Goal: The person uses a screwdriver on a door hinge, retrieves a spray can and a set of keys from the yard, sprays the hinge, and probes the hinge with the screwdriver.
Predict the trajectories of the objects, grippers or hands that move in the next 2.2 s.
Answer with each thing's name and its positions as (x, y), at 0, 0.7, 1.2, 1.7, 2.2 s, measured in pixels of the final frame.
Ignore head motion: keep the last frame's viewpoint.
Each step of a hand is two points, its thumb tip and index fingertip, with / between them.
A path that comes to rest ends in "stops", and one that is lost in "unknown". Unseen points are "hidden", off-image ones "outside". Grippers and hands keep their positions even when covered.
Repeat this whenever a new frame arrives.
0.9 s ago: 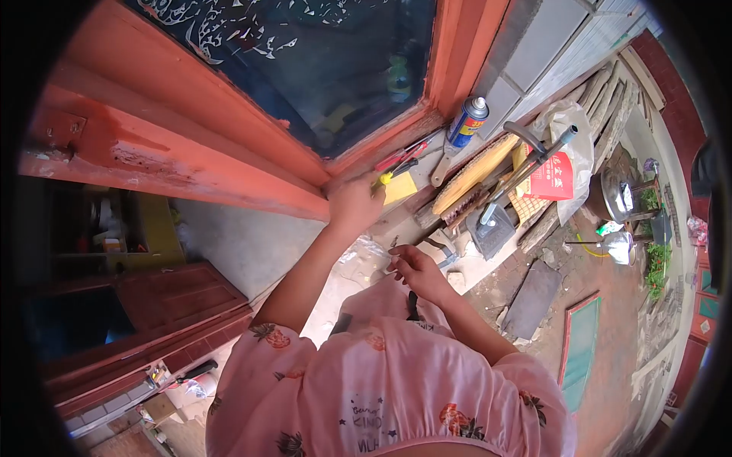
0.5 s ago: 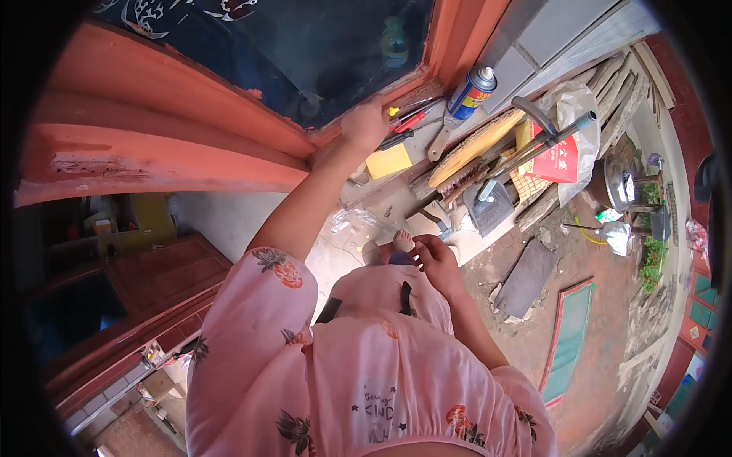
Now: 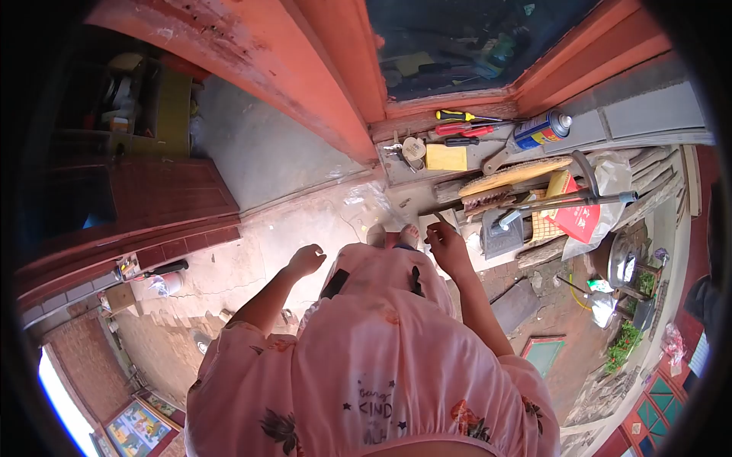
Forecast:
left hand: (323, 255)/(319, 252) (320, 295)/(326, 301) (295, 308)/(303, 310) (314, 332)/(320, 335) (276, 305)/(281, 305)
right hand: (430, 233)/(431, 229) (360, 222)/(361, 219) (342, 226)/(343, 224) (425, 244)/(426, 246) (385, 227)/(386, 229)

